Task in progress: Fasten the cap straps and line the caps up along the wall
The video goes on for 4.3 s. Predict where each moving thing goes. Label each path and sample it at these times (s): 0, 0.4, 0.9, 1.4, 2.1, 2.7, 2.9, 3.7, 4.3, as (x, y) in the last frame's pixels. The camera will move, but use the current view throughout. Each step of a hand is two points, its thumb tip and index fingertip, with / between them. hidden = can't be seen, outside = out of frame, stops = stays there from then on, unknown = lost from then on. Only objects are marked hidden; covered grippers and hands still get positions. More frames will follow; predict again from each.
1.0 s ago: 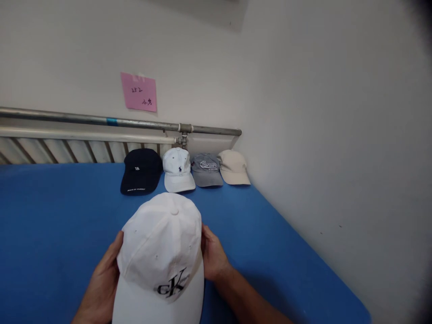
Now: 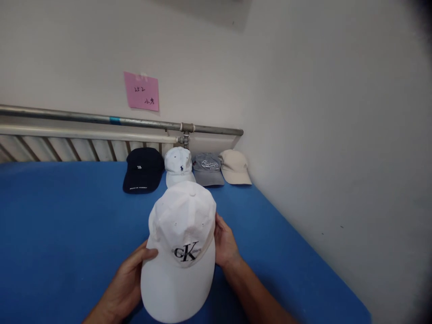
white CK logo cap: (180, 249) (185, 248) (175, 238) (173, 234) (173, 236) stops
left hand: (160, 249)/(167, 230) (167, 260)/(175, 242) (156, 250)/(160, 231) (155, 253)/(158, 234) (156, 256)/(160, 235) (157, 255)/(161, 236) stops
right hand: (212, 210)/(204, 208) (212, 212)/(208, 209) (203, 216)/(190, 216) (200, 233)/(189, 224) stops

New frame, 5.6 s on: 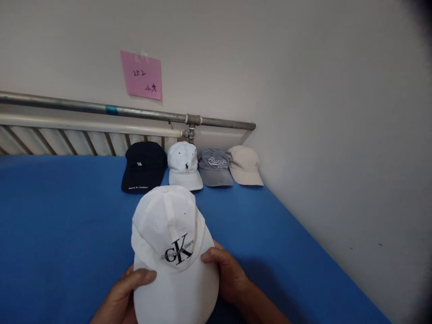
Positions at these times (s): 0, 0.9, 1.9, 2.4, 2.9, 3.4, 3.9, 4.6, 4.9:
left hand: (157, 267)/(162, 241) (163, 271)/(170, 241) (163, 270)/(169, 242) (162, 272)/(174, 243) stops
right hand: (205, 259)/(189, 238) (206, 260)/(190, 237) (206, 261)/(191, 237) (205, 260)/(187, 244) (205, 261)/(190, 239) (204, 260)/(187, 244) (205, 261)/(189, 241) (205, 266)/(185, 247) (206, 265)/(186, 244)

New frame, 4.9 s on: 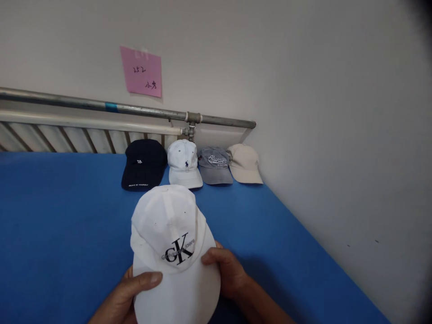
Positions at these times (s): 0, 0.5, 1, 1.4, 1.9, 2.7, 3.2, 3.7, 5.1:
white CK logo cap: (173, 253) (174, 253) (174, 253) (174, 253) (174, 252) (185, 231) (184, 245) hidden (169, 232)
left hand: (163, 270)/(174, 241) (163, 266)/(172, 240) (162, 266)/(169, 241) (162, 266)/(170, 238) (162, 267)/(172, 239) (153, 253)/(144, 224) (177, 301)/(176, 249) unknown
right hand: (205, 262)/(186, 241) (205, 260)/(189, 234) (205, 261)/(189, 233) (205, 262)/(188, 238) (205, 261)/(186, 239) (207, 248)/(201, 223) (203, 259)/(195, 232) (184, 280)/(177, 270) (200, 250)/(199, 258)

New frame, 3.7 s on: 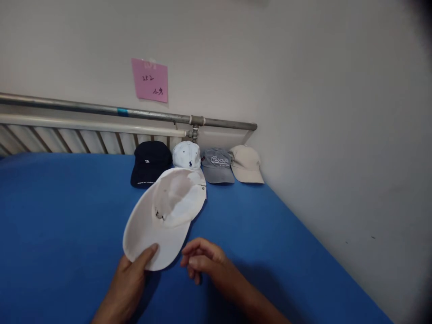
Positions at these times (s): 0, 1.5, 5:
white CK logo cap: hidden (176, 222) (163, 232)
right hand: (190, 261)/(184, 253) (203, 238)/(202, 245) (200, 241)/(188, 246)

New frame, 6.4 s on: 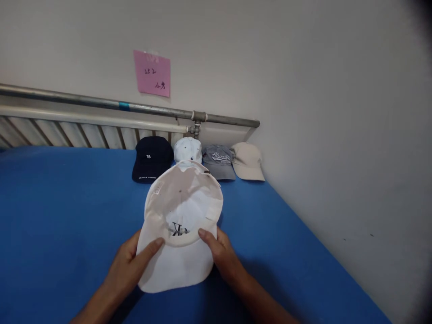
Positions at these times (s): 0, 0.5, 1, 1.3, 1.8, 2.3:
white CK logo cap: (180, 229) (178, 241) stops
left hand: (164, 235)/(161, 230) (159, 229)/(155, 236) (160, 231)/(149, 249) (159, 231)/(144, 249) stops
right hand: (200, 229)/(193, 223) (198, 236)/(191, 232) (203, 226)/(196, 226) (203, 224)/(196, 224) (203, 225)/(196, 228) (202, 225)/(195, 229)

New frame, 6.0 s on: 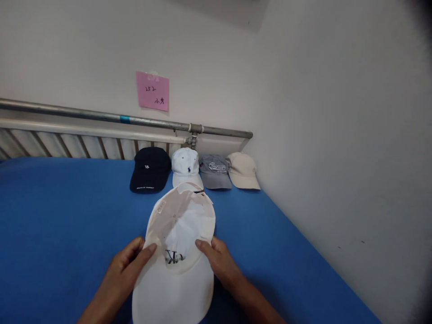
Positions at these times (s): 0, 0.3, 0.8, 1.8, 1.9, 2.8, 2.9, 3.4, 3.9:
left hand: (157, 243)/(156, 252) (156, 240)/(154, 247) (158, 241)/(156, 251) (159, 241)/(158, 248) (158, 243)/(157, 246) (158, 242)/(157, 246) (156, 240)/(152, 250) (154, 236)/(148, 248) (153, 238)/(146, 250)

